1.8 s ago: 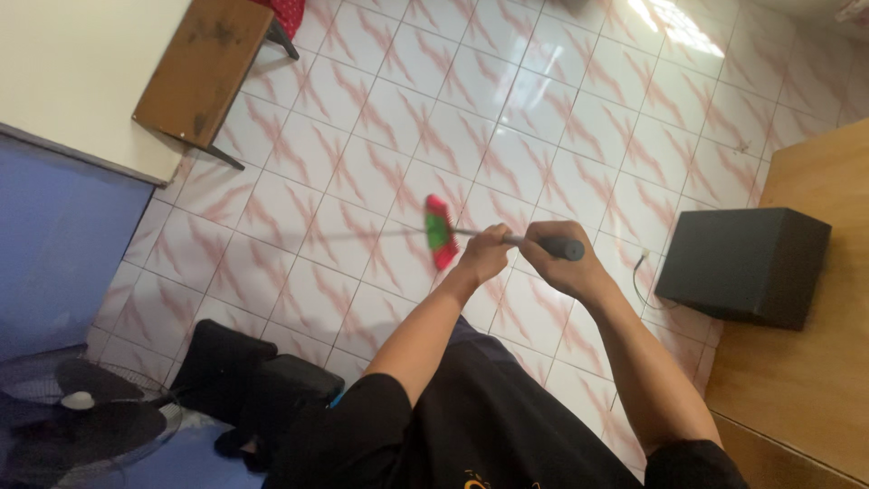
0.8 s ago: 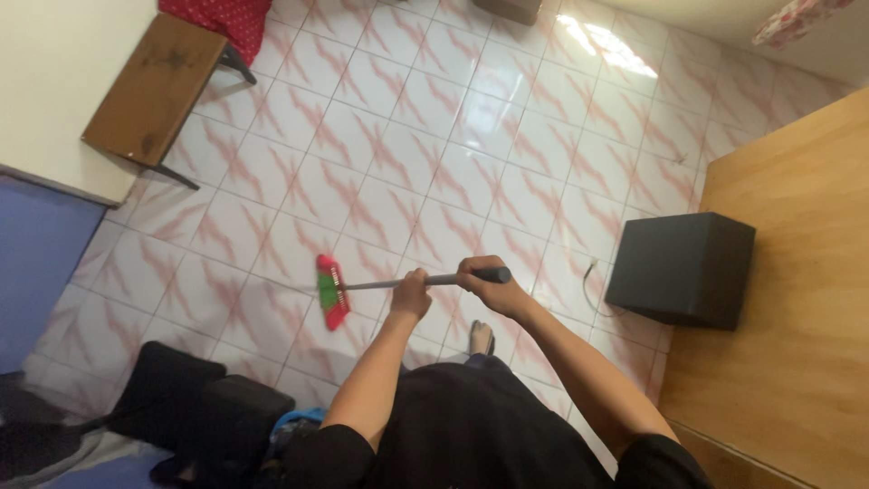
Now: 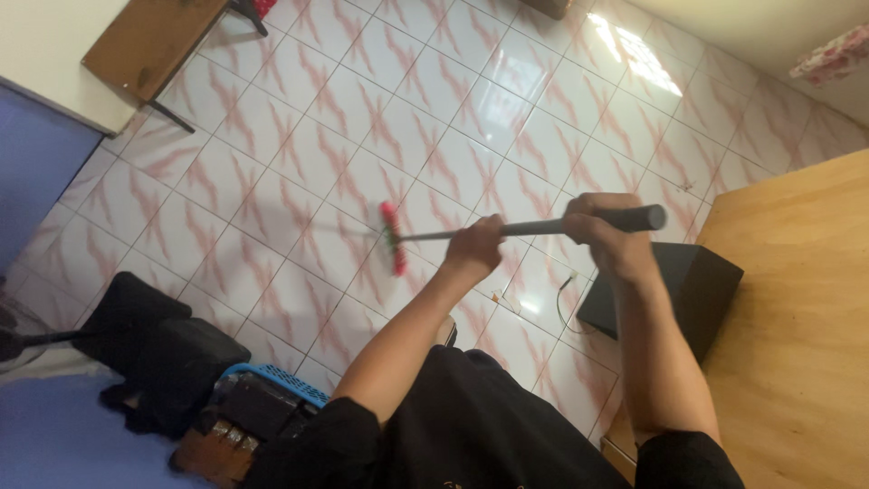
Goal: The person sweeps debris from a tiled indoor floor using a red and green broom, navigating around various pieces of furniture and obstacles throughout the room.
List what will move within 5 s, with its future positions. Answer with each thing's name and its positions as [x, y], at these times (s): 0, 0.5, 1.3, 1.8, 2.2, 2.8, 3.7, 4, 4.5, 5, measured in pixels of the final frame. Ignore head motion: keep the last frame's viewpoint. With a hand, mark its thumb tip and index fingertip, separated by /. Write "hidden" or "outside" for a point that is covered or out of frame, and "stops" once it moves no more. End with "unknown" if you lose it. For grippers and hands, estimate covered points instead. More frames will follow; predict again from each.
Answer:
red and green broom with gray handle: [440, 235] [403, 307] [461, 364] [535, 358] [661, 285] [631, 349] [685, 352] [634, 352] [719, 241] [799, 186]
left hand: [498, 239]/[495, 232] [449, 300]/[448, 294] [512, 339]/[511, 331] [569, 334]/[563, 329] [674, 281]/[675, 275] [651, 324]/[646, 316] [700, 324]/[695, 318] [644, 325]/[645, 317] [724, 241]/[719, 231] [813, 196]/[807, 192]
right hand: [568, 222]/[570, 231] [487, 300]/[491, 309] [611, 344]/[614, 358] [643, 342]/[649, 361] [751, 318]/[767, 335] [799, 292]/[801, 312] [852, 376]/[864, 400] [802, 308]/[803, 328] outside outside

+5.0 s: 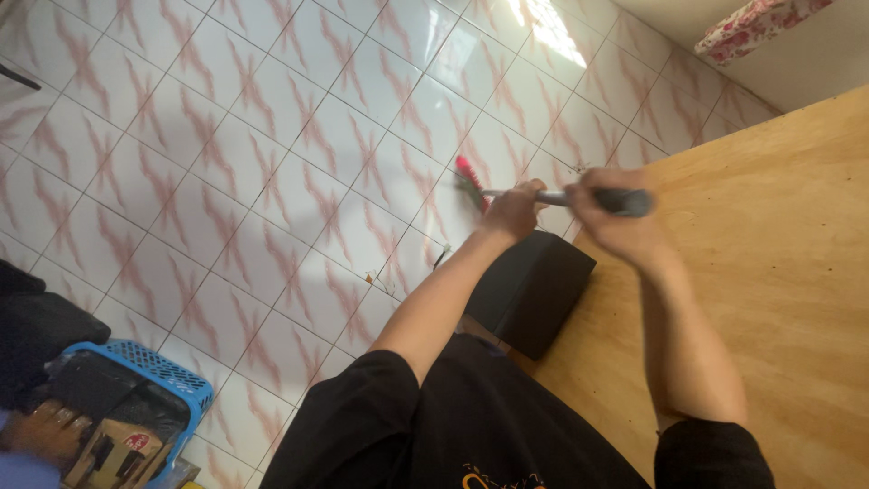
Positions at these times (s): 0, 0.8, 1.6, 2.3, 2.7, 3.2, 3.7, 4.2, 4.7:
red and green broom with gray handle: [490, 193] [482, 151] [383, 124] [366, 53] [365, 84] [436, 41] [404, 101] [541, 40] [470, 79]
left hand: [542, 200]/[541, 196] [526, 167]/[528, 159] [431, 155]/[438, 147] [422, 90]/[430, 74] [415, 124]/[417, 115] [495, 80]/[493, 76] [447, 140]/[453, 132] [565, 96]/[572, 83] [523, 117]/[519, 110]
right hand: [569, 190]/[576, 206] [545, 166]/[554, 181] [459, 91]/[459, 110] [497, 9]/[494, 36] [431, 57]/[433, 80] [553, 9]/[551, 40] [496, 78]/[493, 98] [574, 36]/[574, 50] [633, 18]/[632, 42]

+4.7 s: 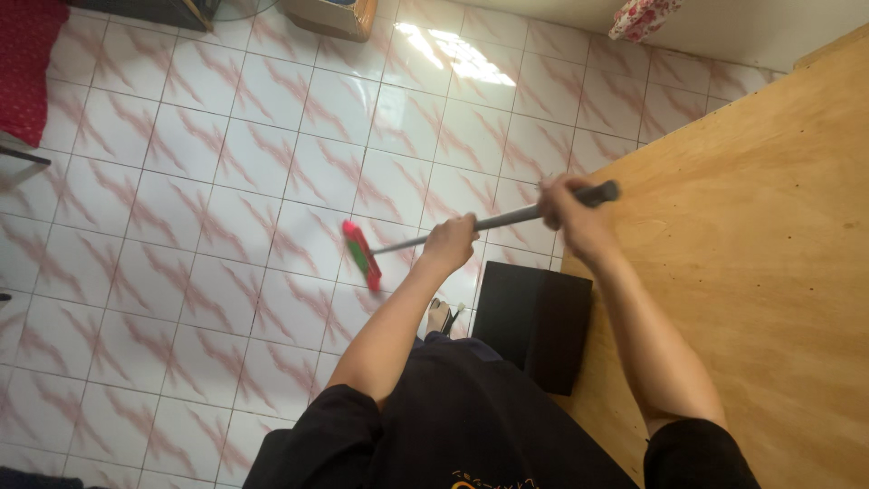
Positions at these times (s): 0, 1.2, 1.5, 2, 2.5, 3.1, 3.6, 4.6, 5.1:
red and green broom with gray handle: [414, 243] [416, 173] [375, 160] [446, 52] [369, 7] outside outside outside outside
left hand: [476, 236]/[469, 229] [461, 191]/[466, 180] [415, 187]/[419, 177] [491, 91]/[498, 84] [417, 57]/[417, 38] [531, 30]/[530, 26] outside outside outside
right hand: [545, 180]/[552, 202] [555, 159]/[552, 177] [452, 149]/[456, 171] [489, 8]/[496, 33] outside/[448, 2] outside outside outside outside

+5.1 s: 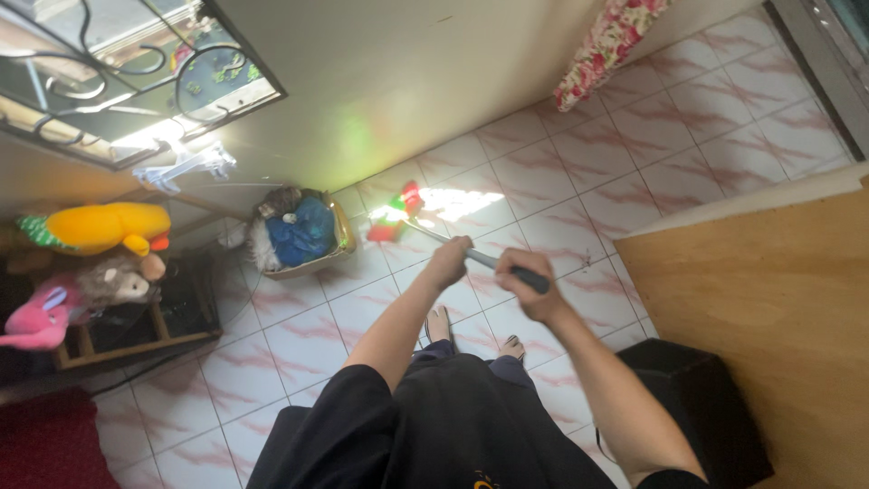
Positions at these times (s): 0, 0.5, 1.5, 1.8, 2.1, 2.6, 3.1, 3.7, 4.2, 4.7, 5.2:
red and green broom with gray handle: [434, 235] [548, 234] [556, 217] [549, 162] [540, 154] [580, 96] [592, 77] [594, 88] [604, 59] [592, 131] [688, 226]
left hand: [458, 259]/[469, 248] [586, 258]/[589, 250] [584, 247]/[590, 239] [565, 205]/[580, 196] [541, 200]/[551, 196] [587, 161]/[599, 154] [589, 145]/[599, 145] [577, 155]/[587, 156] [597, 139]/[606, 138] [586, 194]/[583, 193] [699, 250]/[726, 237]
right hand: [500, 279]/[506, 280] [660, 265]/[655, 270] [629, 238]/[632, 259] [675, 223]/[663, 226] [609, 194]/[603, 206] [708, 146]/[698, 154] [682, 76]/[671, 85] [657, 107]/[643, 112] [733, 112]/[714, 122] [654, 124]/[641, 140] [701, 250]/[781, 259]

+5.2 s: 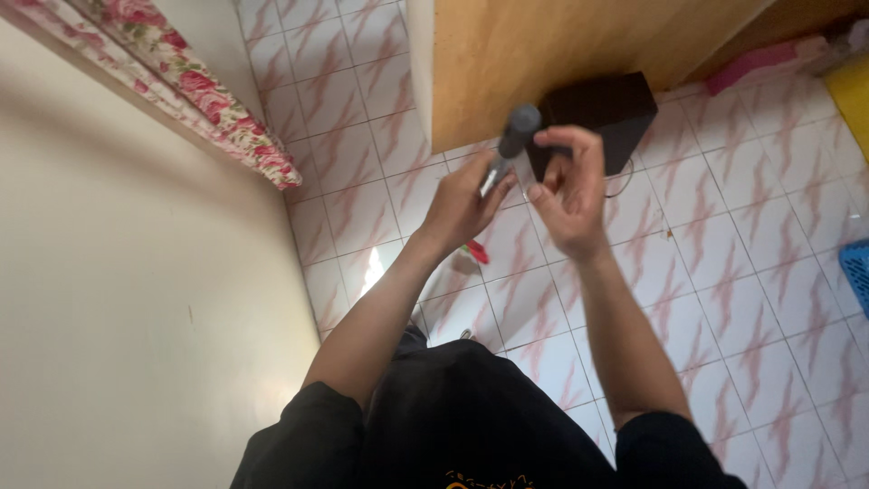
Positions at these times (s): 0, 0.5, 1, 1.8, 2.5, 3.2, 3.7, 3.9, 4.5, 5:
red and green broom with gray handle: [489, 183] [537, 244] [468, 235] [337, 101] [416, 102] [380, 94] [356, 111] [356, 133] outside [253, 111]
left hand: [513, 181]/[504, 157] [534, 174]/[535, 195] [408, 168]/[405, 209] [247, 65]/[256, 101] [396, 70]/[391, 89] [352, 78]/[343, 98] outside/[268, 24] [289, 35]/[282, 61] outside outside/[210, 14]
right hand: [520, 190]/[541, 139] [528, 255]/[532, 252] [442, 234]/[443, 237] [323, 153]/[334, 146] [410, 159]/[414, 158] [374, 155]/[387, 152] [358, 134]/[359, 129] [353, 148]/[350, 145] [234, 32]/[234, 33] [271, 103]/[280, 99]

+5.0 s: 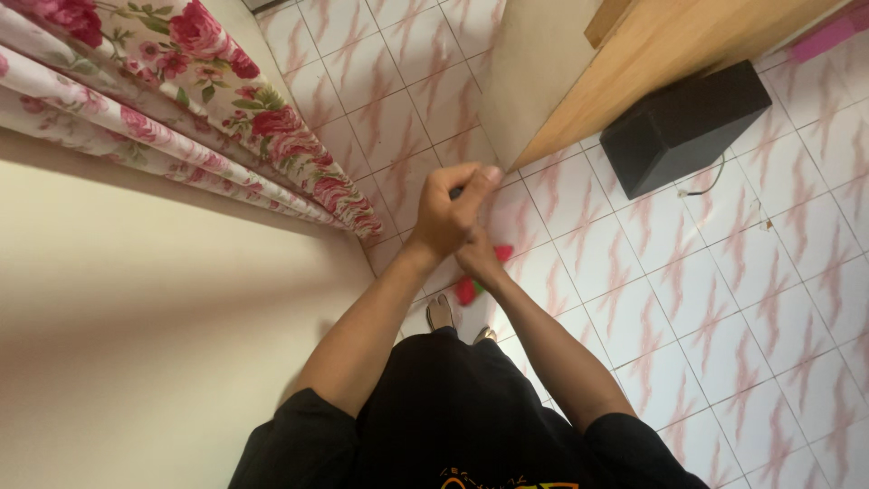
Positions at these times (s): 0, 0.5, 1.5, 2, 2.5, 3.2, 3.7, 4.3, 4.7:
red and green broom with gray handle: [478, 272] [492, 225] [553, 341] [699, 408] [628, 320] [768, 316] outside [857, 262] [839, 281]
left hand: [487, 173]/[475, 206] [553, 210]/[512, 236] [697, 440]/[651, 447] [711, 437]/[679, 456] [707, 383]/[667, 393] [845, 432]/[810, 413] outside outside outside/[849, 355]
right hand: [449, 227]/[454, 218] [496, 195]/[482, 207] [558, 321]/[543, 324] [616, 359]/[605, 352] [578, 302]/[581, 321] [677, 336]/[687, 316] [786, 297]/[789, 291] [734, 288]/[744, 288] [739, 299]/[740, 294]

